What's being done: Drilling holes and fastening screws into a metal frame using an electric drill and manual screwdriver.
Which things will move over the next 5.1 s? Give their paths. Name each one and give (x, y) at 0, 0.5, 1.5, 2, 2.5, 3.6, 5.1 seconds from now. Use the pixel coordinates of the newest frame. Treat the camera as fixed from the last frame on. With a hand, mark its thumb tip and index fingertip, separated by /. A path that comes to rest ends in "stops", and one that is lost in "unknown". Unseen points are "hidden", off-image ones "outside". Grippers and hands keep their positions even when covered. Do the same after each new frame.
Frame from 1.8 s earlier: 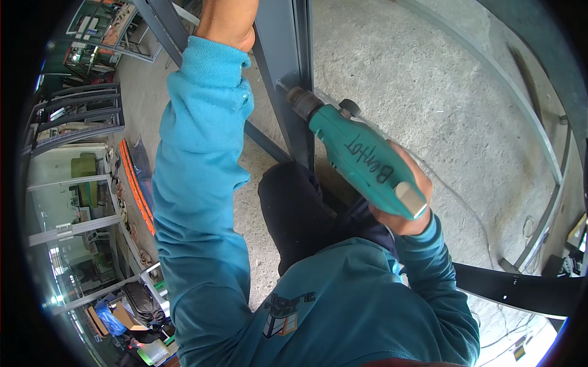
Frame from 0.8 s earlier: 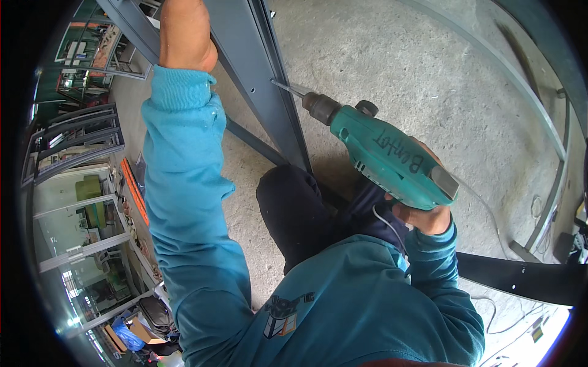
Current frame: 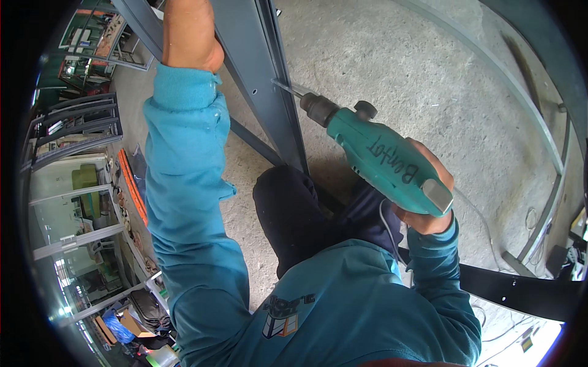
green electric drill: (381, 158) (373, 155) (383, 144) (381, 162) (385, 175) (366, 176) (389, 141)
right hand: (399, 213)/(404, 148) (384, 191)/(396, 133) (396, 199)/(404, 128) (388, 218)/(402, 152) (396, 230)/(412, 168) (377, 224)/(398, 165) (392, 208)/(392, 172)

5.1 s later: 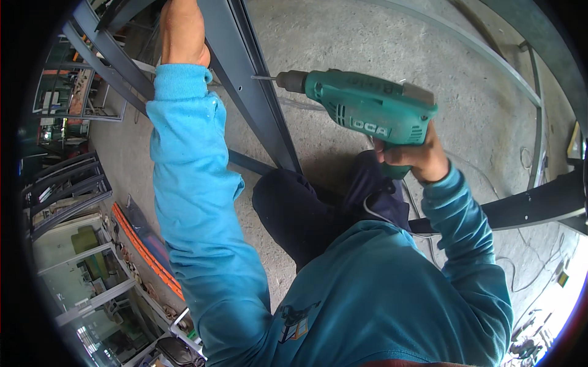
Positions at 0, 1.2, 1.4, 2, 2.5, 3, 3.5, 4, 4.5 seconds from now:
green electric drill: (366, 104) (377, 97) (367, 126) (375, 73) (364, 152) (358, 150) (345, 151) (387, 94) (390, 174)
right hand: (388, 161)/(377, 130) (401, 155)/(388, 124) (370, 180)/(366, 152) (413, 137)/(390, 101) (368, 211)/(372, 163) (374, 214)/(372, 145) (376, 204)/(375, 133) (418, 152)/(396, 105) (388, 224)/(389, 183)

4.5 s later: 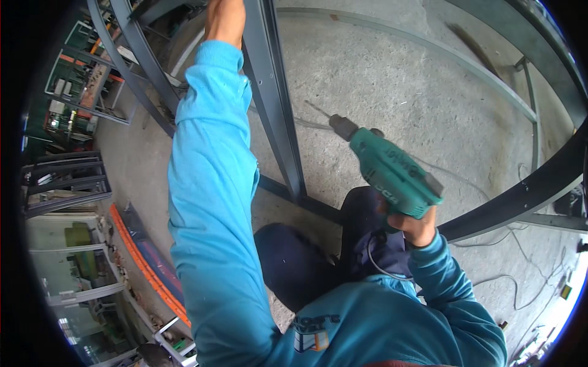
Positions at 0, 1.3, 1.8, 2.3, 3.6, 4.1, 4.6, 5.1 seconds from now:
green electric drill: (390, 172) (138, 166) (186, 129) (184, 98) (205, 203) (175, 85) (201, 106) (216, 99)
left hand: outside (231, 138)/(244, 133) (284, 122)/(306, 102) (270, 118)/(280, 115) (280, 132)/(313, 121) (285, 125)/(312, 117) (293, 117)/(321, 120) (273, 86)/(281, 106)
right hand: (390, 221)/(390, 182) (112, 211)/(124, 162) (171, 165)/(168, 123) (175, 119)/(183, 89) (167, 277)/(153, 221) (184, 105)/(194, 61) (191, 129)/(187, 105) (211, 120)/(203, 99)

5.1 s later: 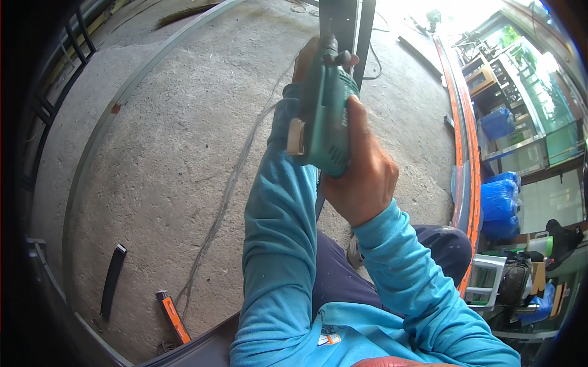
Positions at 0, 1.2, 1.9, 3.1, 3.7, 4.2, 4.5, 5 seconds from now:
green electric drill: (323, 115) (440, 31) (346, 110) (363, 123) (369, 100) (461, 52) (416, 96) (381, 73)
left hand: (329, 38)/(342, 47) (351, 60)/(328, 48) (336, 40)/(342, 48) (343, 54)/(336, 45) (341, 48)/(333, 43) (345, 61)/(323, 45) (355, 61)/(341, 47) (344, 59)/(324, 42)
right hand: (334, 158)/(354, 95) (433, 50)/(416, 26) (351, 159)/(375, 94) (385, 170)/(392, 105) (415, 145)/(399, 77) (516, 103)/(510, 79) (453, 137)/(438, 68) (437, 112)/(381, 57)

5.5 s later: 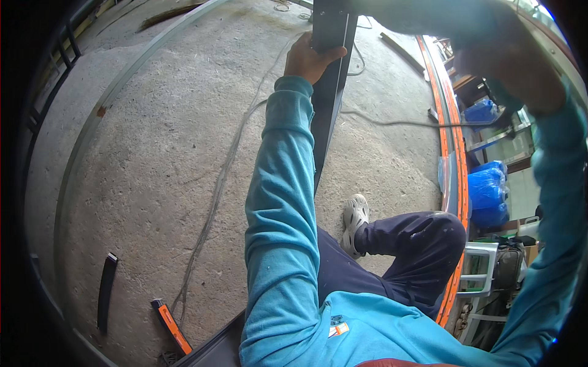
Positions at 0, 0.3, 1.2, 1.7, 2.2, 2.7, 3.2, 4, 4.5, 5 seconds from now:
green electric drill: (423, 15) (416, 79) outside (452, 33) (326, 83) (293, 52) (337, 61) (488, 162) (496, 123) hidden
left hand: (370, 48)/(351, 35) (362, 50)/(344, 36) (359, 54)/(340, 40) (359, 51)/(340, 39) (339, 43)/(346, 42) (360, 45)/(357, 40) (354, 52)/(348, 43) (354, 53)/(339, 40) (325, 70)/(307, 68) (394, 212)/(368, 232)
right hand: (524, 79)/(508, 46) (427, 126)/(439, 64) (419, 31)/(393, 2) (458, 82)/(449, 50) (358, 139)/(368, 70) (380, 81)/(351, 10) (398, 103)/(382, 39) (490, 189)/(503, 159) (495, 146)/(502, 125) unknown

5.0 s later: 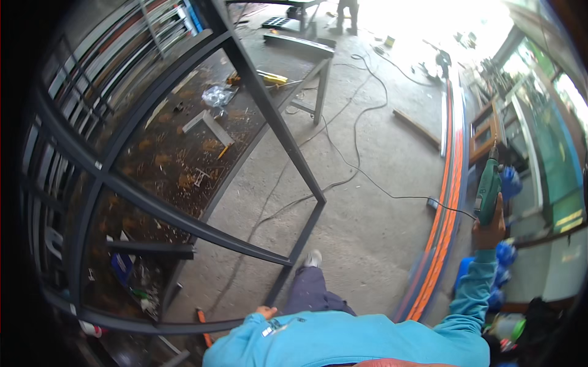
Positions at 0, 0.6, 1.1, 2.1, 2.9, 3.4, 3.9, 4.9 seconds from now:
green electric drill: (488, 188) (369, 69) (283, 50) (274, 57) stops
screwdriver with brown handle: (271, 86) (271, 86) (271, 86) (262, 89) (302, 59) (281, 140) (277, 169) (224, 232)
left hand: (278, 308)/(273, 311) (289, 234)/(288, 237) (339, 237)/(342, 237) (361, 207)/(363, 215) (342, 245)/(346, 251) outside/(221, 353) unknown
right hand: (484, 214)/(499, 191) (378, 92)/(378, 66) (296, 60)/(283, 47) (266, 98)/(248, 94) (302, 65)/(294, 63) (272, 142)/(270, 149) (275, 179)/(282, 181) (220, 248)/(227, 246)

